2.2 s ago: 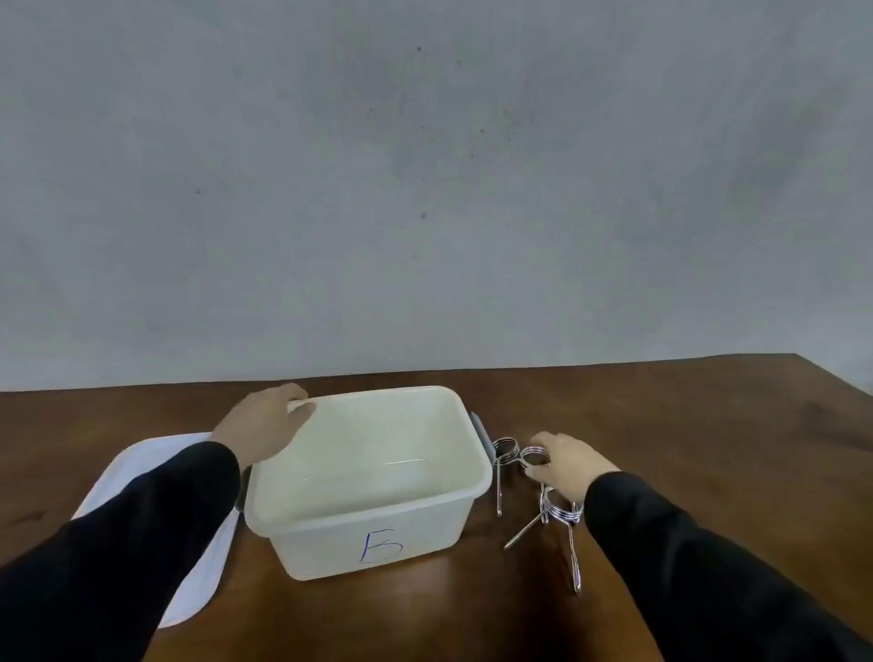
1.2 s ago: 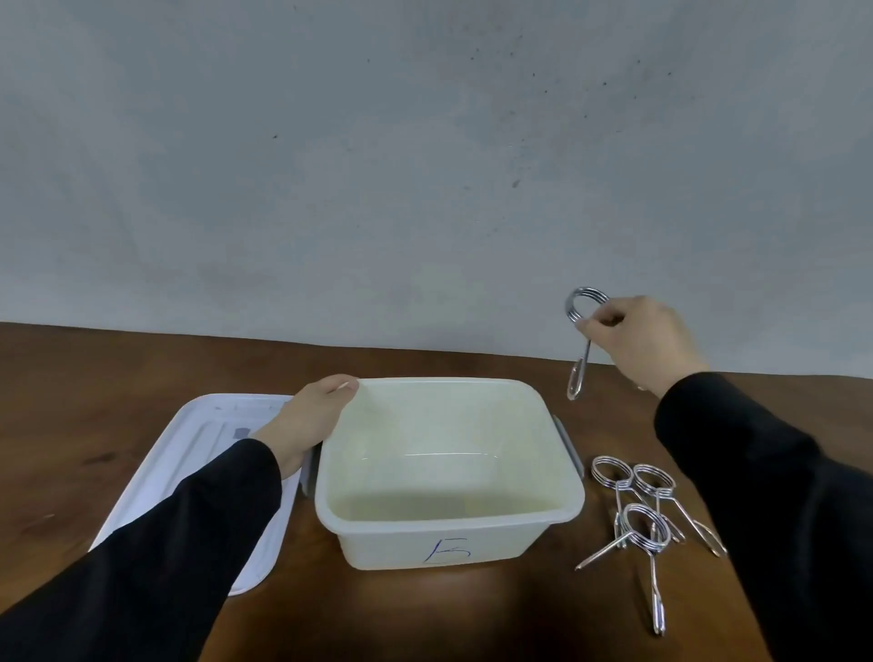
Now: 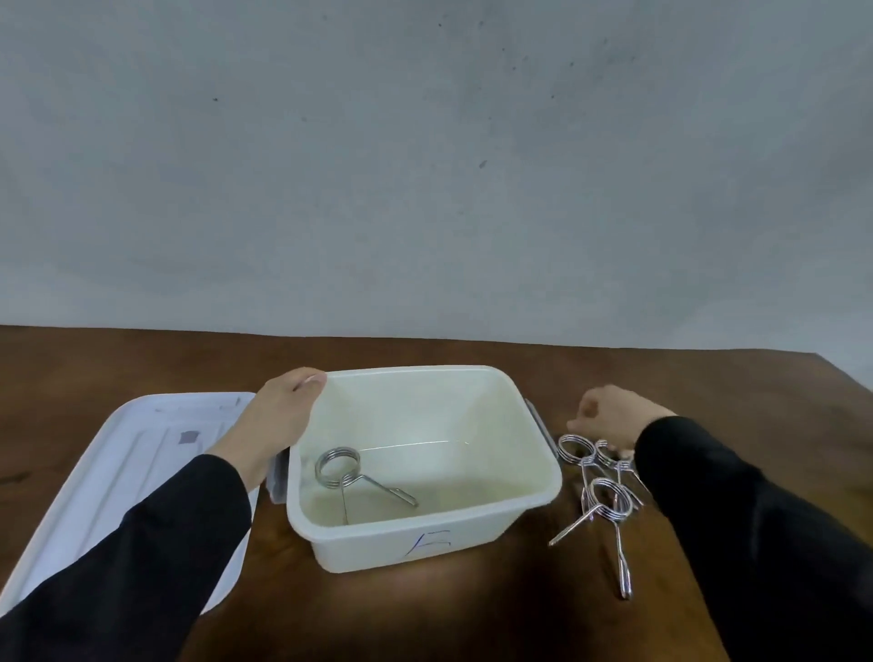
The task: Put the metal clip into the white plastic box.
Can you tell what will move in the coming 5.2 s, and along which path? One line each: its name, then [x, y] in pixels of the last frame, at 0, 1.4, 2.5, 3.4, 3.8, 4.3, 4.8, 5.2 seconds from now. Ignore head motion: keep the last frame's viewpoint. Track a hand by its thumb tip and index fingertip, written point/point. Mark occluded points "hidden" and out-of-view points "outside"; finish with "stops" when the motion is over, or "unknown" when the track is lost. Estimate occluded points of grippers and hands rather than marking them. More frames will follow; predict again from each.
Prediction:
metal spring clip: [604, 513] [357, 448] [349, 473] stops
metal spring clip: [621, 468] [621, 468] hidden hidden hidden hidden [605, 470] [544, 347]
right hand: [567, 423]/[580, 424] [341, 439]/[352, 426] [482, 330]/[488, 352] [565, 458]/[571, 460] [563, 454]/[570, 457] [576, 427]/[583, 433] [610, 456]/[615, 463] [536, 324]/[551, 341]

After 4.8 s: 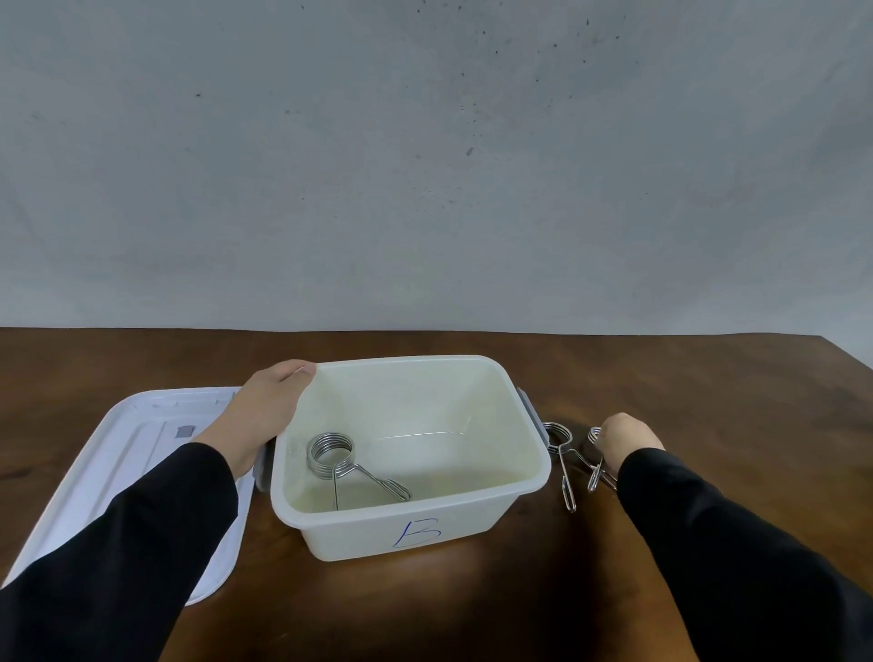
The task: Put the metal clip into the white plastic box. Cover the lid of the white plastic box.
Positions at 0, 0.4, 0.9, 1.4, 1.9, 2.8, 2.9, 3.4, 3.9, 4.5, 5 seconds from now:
metal spring clip: [602, 456] [529, 331] [442, 451] [447, 457] stops
metal spring clip: [563, 452] [563, 452] [563, 452] [563, 452] [559, 451] [448, 444] [448, 446] [450, 448] [444, 452] [433, 460] [433, 460]
white plastic box lid: [131, 475] [131, 475] [131, 475] [131, 475] [131, 475] [131, 475] [131, 475] [131, 475] [131, 475] [142, 495] [103, 421]
left hand: [307, 363]/[324, 369] [309, 362]/[324, 369] [308, 362]/[325, 369] [308, 362]/[323, 368] [308, 364]/[323, 370] [307, 363]/[324, 369] [307, 363]/[325, 371] [307, 362]/[324, 368] [238, 419]/[245, 419] [227, 575]/[224, 584] outside
right hand: [606, 441]/[611, 448] [520, 308]/[536, 325] [434, 438]/[437, 438] [527, 343]/[536, 368] [551, 450]/[561, 449] [440, 429]/[454, 427] [436, 435]/[451, 425] [425, 435]/[451, 421] [332, 449]/[384, 495] [268, 587]/[308, 622] [244, 569]/[250, 594]

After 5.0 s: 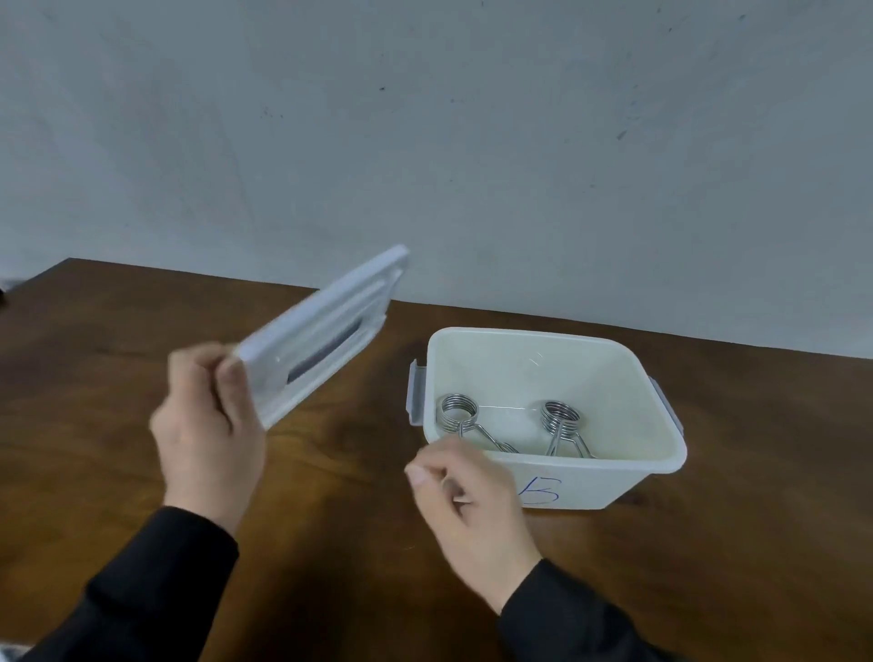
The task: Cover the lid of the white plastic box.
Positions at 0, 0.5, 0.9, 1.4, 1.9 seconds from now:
white plastic box lid: [322, 337] [561, 328] [552, 387] stops
left hand: [227, 357]/[248, 355] [421, 233]/[443, 255] [461, 350]/[456, 356] [460, 360]/[416, 365] [457, 353]/[425, 322]
right hand: [414, 467]/[416, 488] [692, 341]/[693, 314] [654, 389]/[652, 379] [644, 394]/[651, 380] [639, 398]/[642, 359]

